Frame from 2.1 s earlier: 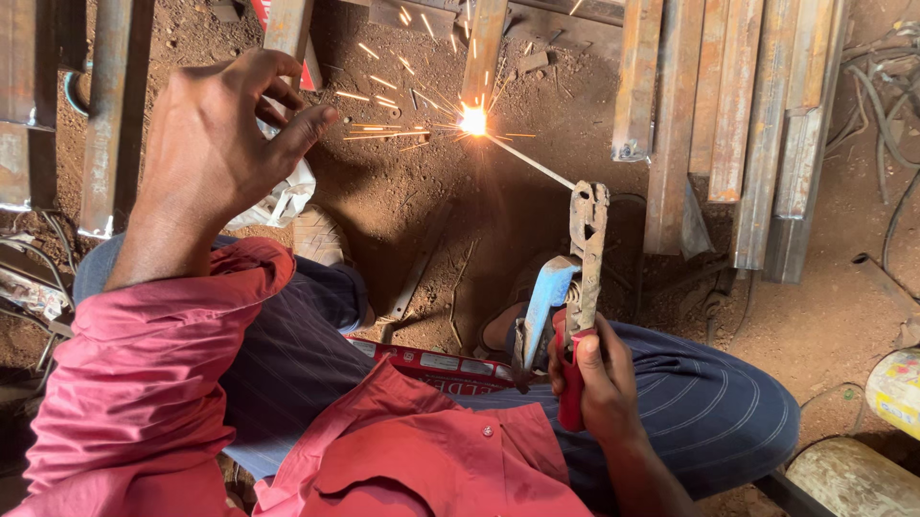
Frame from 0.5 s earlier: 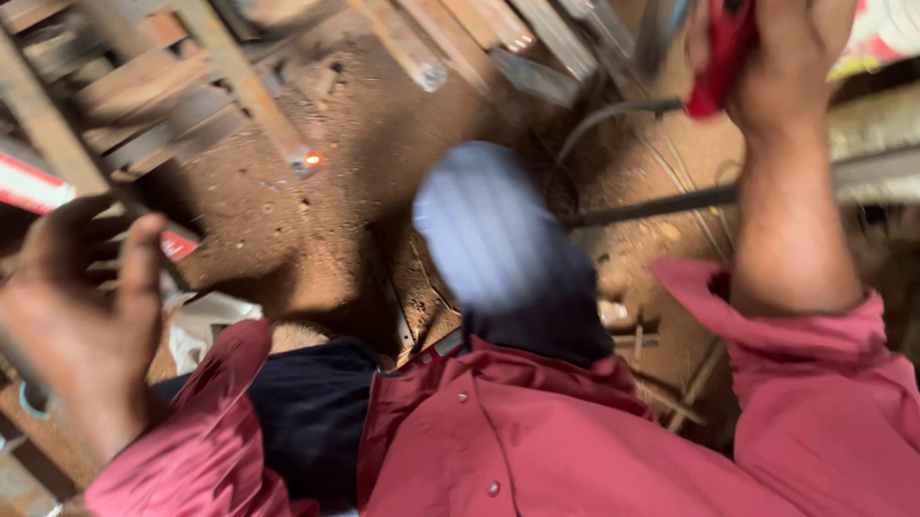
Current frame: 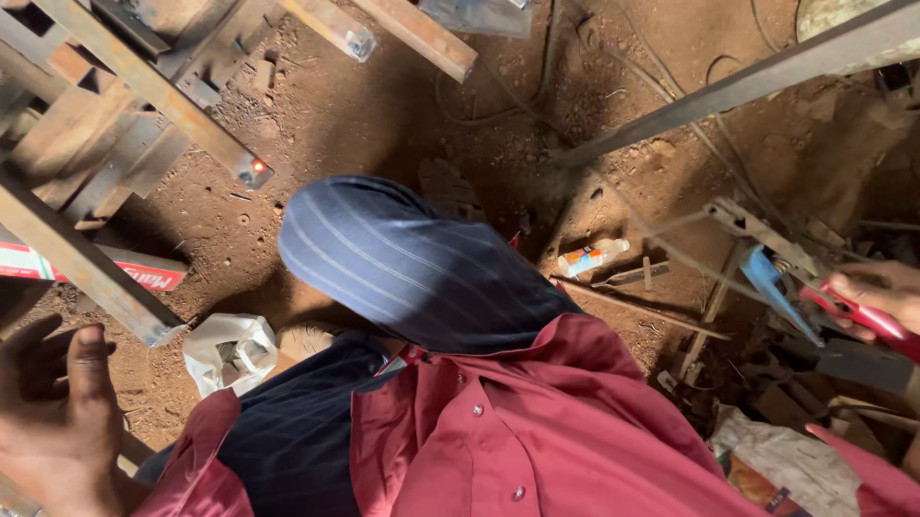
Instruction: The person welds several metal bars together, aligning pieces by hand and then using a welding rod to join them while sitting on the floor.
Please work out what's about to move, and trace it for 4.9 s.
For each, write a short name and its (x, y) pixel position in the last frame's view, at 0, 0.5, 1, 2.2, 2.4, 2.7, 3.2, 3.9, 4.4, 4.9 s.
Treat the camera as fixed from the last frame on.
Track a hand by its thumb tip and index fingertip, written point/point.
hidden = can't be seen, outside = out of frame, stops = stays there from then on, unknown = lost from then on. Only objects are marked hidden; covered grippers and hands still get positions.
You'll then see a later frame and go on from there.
red and blue welding electrode holder with rod: (805, 279) (677, 215) (725, 140) hidden hidden hidden hidden hidden hidden hidden
rusty grey square steel tube: (158, 89) (158, 89) (158, 89) (158, 89) (114, 19) outside outside (118, 179) outside outside
left hand: (89, 344)/(60, 337) (107, 338)/(76, 339) outside (173, 114)/(133, 154) (238, 89)/(194, 108) (191, 67)/(173, 75) (136, 263)/(127, 286) (324, 334)/(329, 341) (191, 249)/(167, 249) outside
right hand: (821, 271)/(805, 289) (677, 226)/(676, 218) (639, 172)/(638, 175) (604, 124)/(603, 119) (550, 139)/(554, 124) (532, 136)/(528, 123) (504, 169)/(496, 160) (533, 194)/(529, 183) (520, 216)/(517, 204) (492, 185)/(487, 176)

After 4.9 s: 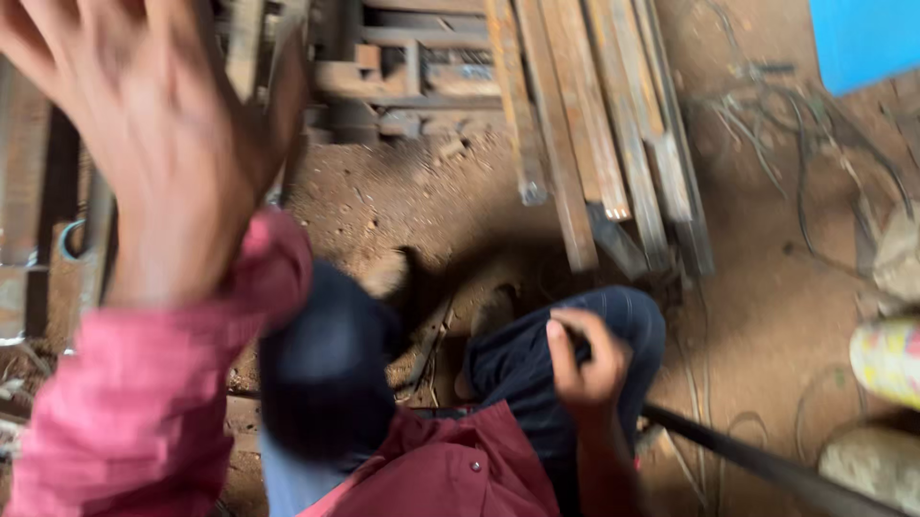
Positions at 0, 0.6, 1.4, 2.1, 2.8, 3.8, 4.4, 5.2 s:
rusty brown square steel tube: (553, 129) (553, 129) (652, 30) (435, 72) (415, 83) (403, 69) (426, 175) (426, 175)
left hand: (249, 55)/outside (393, 277)/(374, 216) (407, 270)/(382, 212) (381, 255)/(350, 208) (381, 260)/(350, 224) (390, 265)/(359, 227) (373, 248)/(343, 211) (249, 409)/(255, 410)
right hand: (557, 323)/(560, 315) (586, 208)/(620, 194) (716, 134)/(739, 130) (413, 250)/(432, 241) (398, 263)/(441, 236) (411, 214)/(439, 194) (438, 152)/(475, 134) (529, 255)/(529, 243)

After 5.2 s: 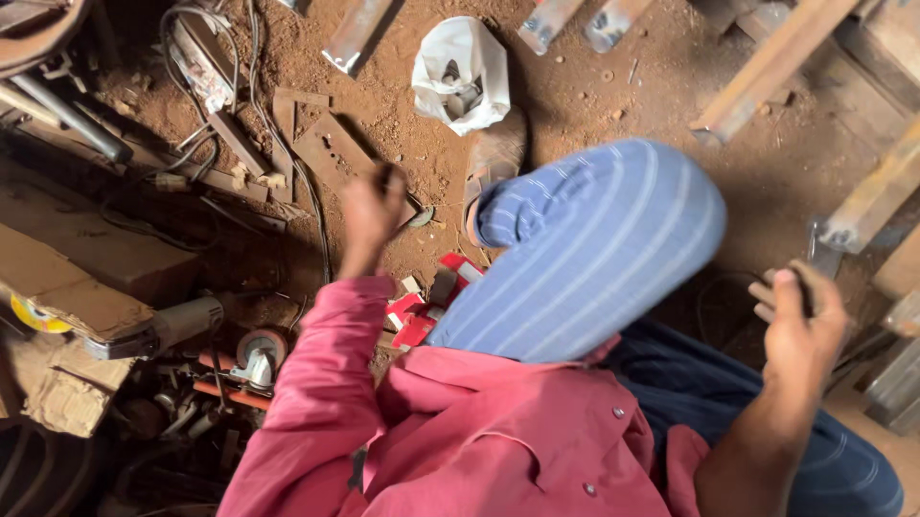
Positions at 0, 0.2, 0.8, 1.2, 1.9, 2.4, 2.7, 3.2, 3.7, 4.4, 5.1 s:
small square metal end cap: hidden hidden hidden hidden (769, 207) (696, 176) (706, 155) (716, 151) stops
left hand: (399, 165)/(400, 169) (461, 129)/(464, 119) (449, 118)/(462, 103) (414, 48)/(418, 36) (779, 206)/(755, 185) (693, 166)/(698, 161) (699, 154)/(698, 146) (704, 147)/(704, 139) (708, 147)/(708, 136) (715, 149)/(714, 139) (712, 150)/(711, 144)
right hand: (787, 275)/(795, 261) (759, 271)/(772, 258) (765, 259)/(788, 244) (788, 206)/(796, 175) (762, 217)/(759, 192) (692, 190)/(714, 177) (707, 167)/(720, 163) (714, 163)/(728, 164) (716, 163)/(728, 163) (720, 165)/(729, 168) (722, 167)/(731, 170)

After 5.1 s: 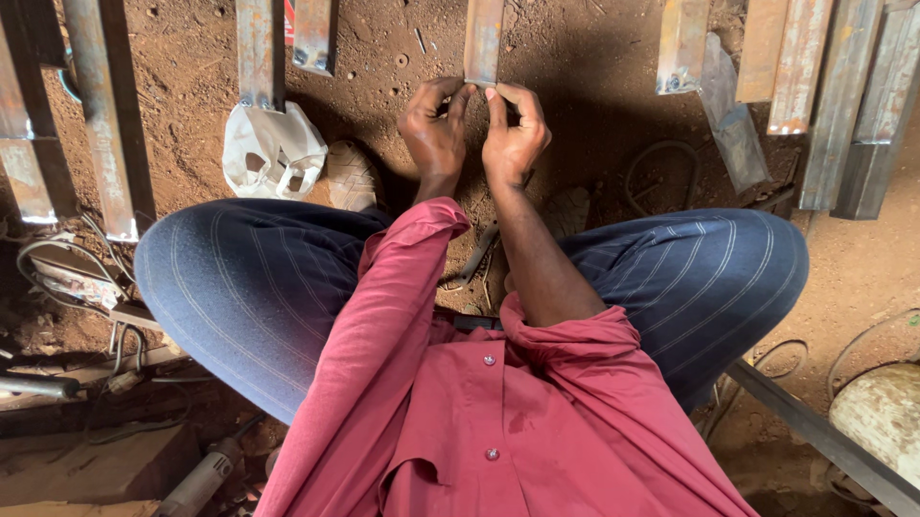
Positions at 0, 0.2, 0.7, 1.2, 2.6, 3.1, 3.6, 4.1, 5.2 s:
flat metal strip with bent end: (479, 251) (479, 251) (499, 227) (502, 227) (485, 184) (480, 183) (479, 182) (480, 184) (469, 154)
left hand: (468, 86)/(463, 82) (470, 86)/(465, 81) (475, 89)/(459, 84) (468, 91)/(461, 86) (467, 75)/(461, 73) (467, 74)/(460, 74) (465, 74)/(459, 77) (473, 82)/(462, 78) (441, 190)/(447, 208)
right hand: (492, 91)/(503, 88) (494, 92)/(504, 89) (493, 212)/(519, 221) (493, 216)/(508, 223) (484, 163)/(479, 166) (480, 156)/(476, 153) (480, 159)/(476, 156) (481, 157)/(479, 153) (777, 503)/(774, 497)

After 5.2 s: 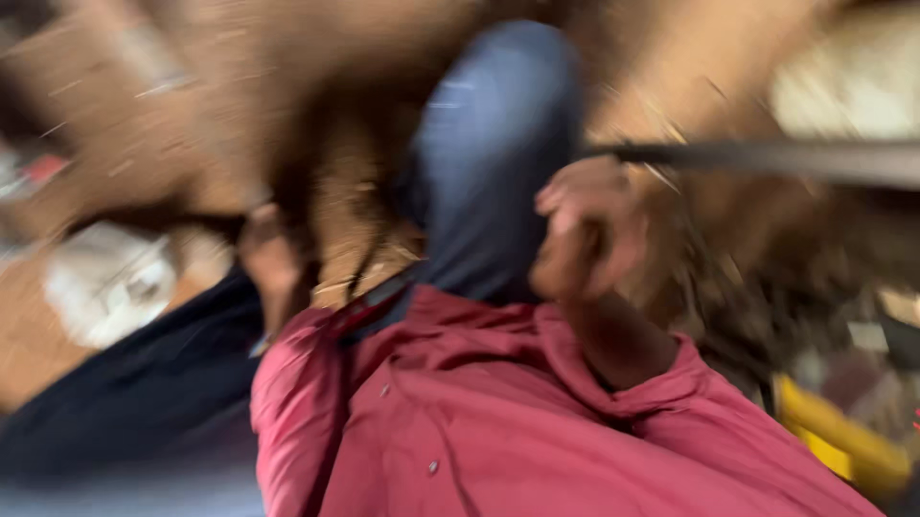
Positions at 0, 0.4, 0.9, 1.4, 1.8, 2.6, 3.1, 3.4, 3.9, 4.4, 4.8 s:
red and blue welding electrode holder with rod: hidden (592, 195) (622, 215) (662, 240) (677, 130) outside outside outside outside outside outside
flat metal strip with bent end: (237, 169) (224, 189) (271, 175) (278, 173) (281, 174) stops
left hand: (262, 216)/(285, 226) (246, 224)/(269, 233) (294, 204)/(316, 221) (293, 199)/(316, 209) (295, 198)/(313, 203) (295, 200)/(317, 208) (298, 201)/(321, 212) stops
right hand: (574, 213)/(564, 210) (569, 210)/(595, 211) (565, 216)/(572, 208) (705, 281)/(697, 254) (673, 212)/(670, 168) (320, 20)/(326, 1) (287, 40)/(292, 18) (286, 36)/(301, 24) (292, 40)/(302, 12) (300, 36)/(308, 22) (262, 40)/(316, 3)

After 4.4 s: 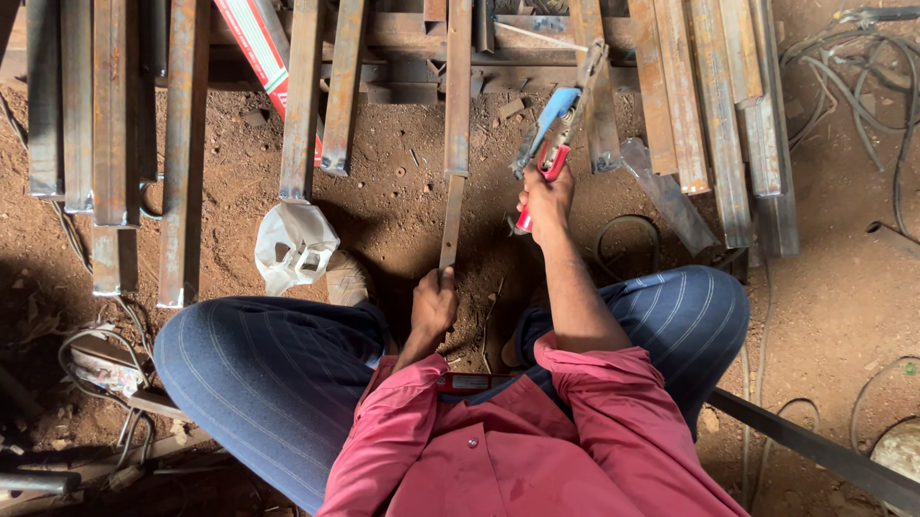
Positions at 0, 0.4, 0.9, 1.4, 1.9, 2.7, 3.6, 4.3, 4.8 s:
red and blue welding electrode holder with rod: (562, 126) (559, 130) (563, 132) (596, 139) (591, 138) (602, 148) (602, 219) (611, 355) (605, 351)
right hand: (527, 168)/(536, 162) (514, 163)/(556, 160) (531, 175)/(566, 166) (583, 185)/(627, 163) (577, 189)/(617, 163) (599, 157)/(615, 166) (593, 280)/(633, 230) (601, 436)/(658, 376) (594, 431)/(651, 368)

